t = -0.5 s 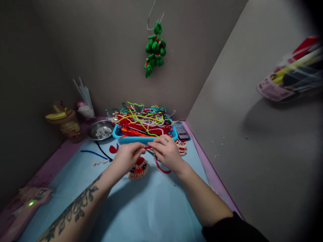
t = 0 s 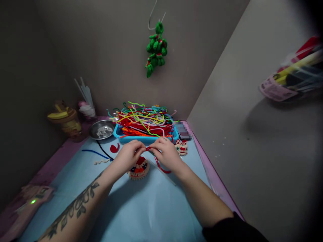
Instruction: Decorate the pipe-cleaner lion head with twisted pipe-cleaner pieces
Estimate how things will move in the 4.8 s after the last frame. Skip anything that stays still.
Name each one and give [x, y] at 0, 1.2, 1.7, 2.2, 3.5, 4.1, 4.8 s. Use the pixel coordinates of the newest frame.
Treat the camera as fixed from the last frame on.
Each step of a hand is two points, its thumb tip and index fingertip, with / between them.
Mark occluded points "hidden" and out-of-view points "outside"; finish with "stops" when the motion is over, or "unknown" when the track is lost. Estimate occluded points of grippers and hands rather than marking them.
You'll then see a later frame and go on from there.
red pipe cleaner: [148, 149] [150, 149] [150, 151] [150, 148] [149, 150] [153, 153] [147, 145]
left hand: [145, 148]/[146, 152] [150, 150]/[149, 148] [152, 150]/[147, 152] [152, 151]/[149, 151] [150, 145]/[149, 148] [144, 151]/[147, 145] [151, 149]/[146, 148]
right hand: [151, 148]/[148, 148] [150, 150]/[152, 151] [150, 148]/[153, 147] [150, 147]/[151, 145] [150, 145]/[151, 147] [154, 148]/[156, 150] [149, 147]/[150, 146]

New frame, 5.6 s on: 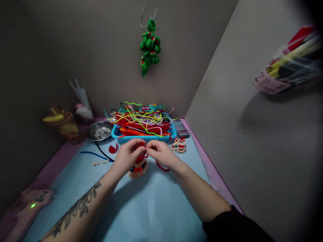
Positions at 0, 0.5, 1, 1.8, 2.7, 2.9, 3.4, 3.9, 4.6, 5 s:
red pipe cleaner: [143, 147] [140, 143] [142, 143] [142, 143] [142, 144] [142, 145] [145, 148] [136, 160] [145, 146] [146, 147]
left hand: [145, 147]/[146, 145] [138, 139]/[135, 141] [138, 138]/[136, 141] [140, 139]/[138, 144] [135, 138]/[135, 135] [136, 139]/[137, 135] [146, 152]/[148, 149] [136, 137]/[133, 138] [147, 148]/[146, 148] [146, 147]/[143, 152]
right hand: [146, 150]/[147, 153] [143, 148]/[144, 144] [147, 145]/[150, 146] [148, 148]/[144, 139] [147, 147]/[149, 152] [147, 146]/[150, 153] [146, 150]/[145, 151] [137, 161]/[139, 148] [146, 148]/[145, 149] [150, 146]/[147, 148]

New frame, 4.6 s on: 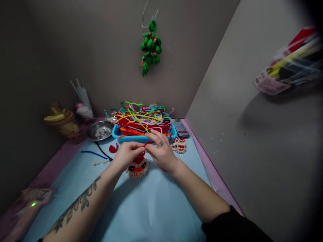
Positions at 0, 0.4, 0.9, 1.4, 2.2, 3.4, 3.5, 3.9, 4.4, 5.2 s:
red pipe cleaner: [145, 146] [146, 146] [148, 158] [148, 147] [148, 164] [144, 145] [143, 142] [147, 150] [148, 150] [149, 152]
left hand: [147, 148]/[146, 148] [146, 146]/[143, 151] [147, 159]/[143, 165] [142, 146]/[143, 148] [142, 163]/[141, 167] [138, 145]/[135, 149] [137, 140]/[134, 144] [144, 151]/[143, 154] [144, 148]/[141, 152] [144, 151]/[140, 155]
right hand: [147, 148]/[145, 149] [151, 146]/[148, 148] [147, 153]/[147, 156] [143, 150]/[146, 150] [148, 155]/[147, 156] [148, 149]/[147, 150] [147, 152]/[143, 151] [149, 161]/[140, 166] [153, 144]/[149, 144] [158, 140]/[158, 145]

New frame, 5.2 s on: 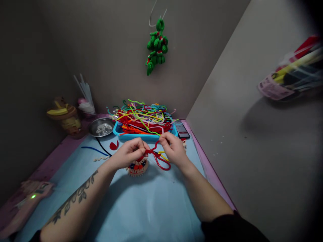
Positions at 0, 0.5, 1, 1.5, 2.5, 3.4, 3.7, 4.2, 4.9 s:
red pipe cleaner: [151, 151] [149, 142] [150, 143] [144, 152] [147, 146] [149, 139] stops
left hand: [146, 149]/[142, 153] [144, 140]/[141, 145] [151, 149]/[149, 153] [142, 154]/[142, 156] [143, 148]/[144, 150] [149, 143]/[150, 145] [151, 144]/[150, 146] [150, 147]/[151, 148] [151, 147]/[147, 153]
right hand: [160, 139]/[160, 144] [148, 147]/[149, 154] [153, 143]/[153, 145] [145, 148]/[148, 154] [152, 139]/[154, 144] [149, 142]/[150, 145] stops

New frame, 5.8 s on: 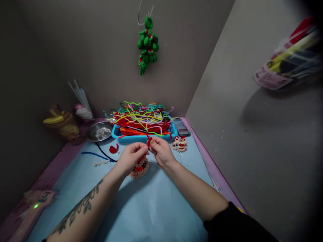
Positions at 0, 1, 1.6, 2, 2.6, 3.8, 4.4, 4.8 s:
left hand: [150, 146]/[147, 153] [147, 150]/[144, 150] [142, 145]/[142, 146] [143, 145]/[143, 144] [146, 149]/[140, 146] [147, 146]/[143, 152] stops
right hand: [150, 139]/[149, 144] [152, 144]/[147, 139] [145, 154]/[146, 157] [144, 148]/[143, 144] [146, 147]/[145, 147] [145, 144]/[146, 146] [144, 148]/[147, 145] [144, 148]/[146, 146]

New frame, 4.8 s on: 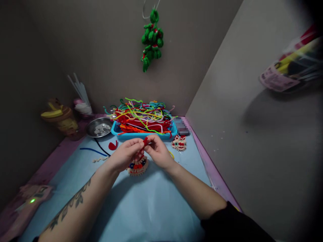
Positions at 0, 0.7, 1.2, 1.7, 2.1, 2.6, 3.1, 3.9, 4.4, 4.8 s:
left hand: [145, 143]/[141, 150] [142, 144]/[141, 147] [143, 141]/[146, 142] [141, 144]/[142, 148] [139, 144]/[142, 146] [140, 144]/[144, 146] [143, 141]/[140, 147] stops

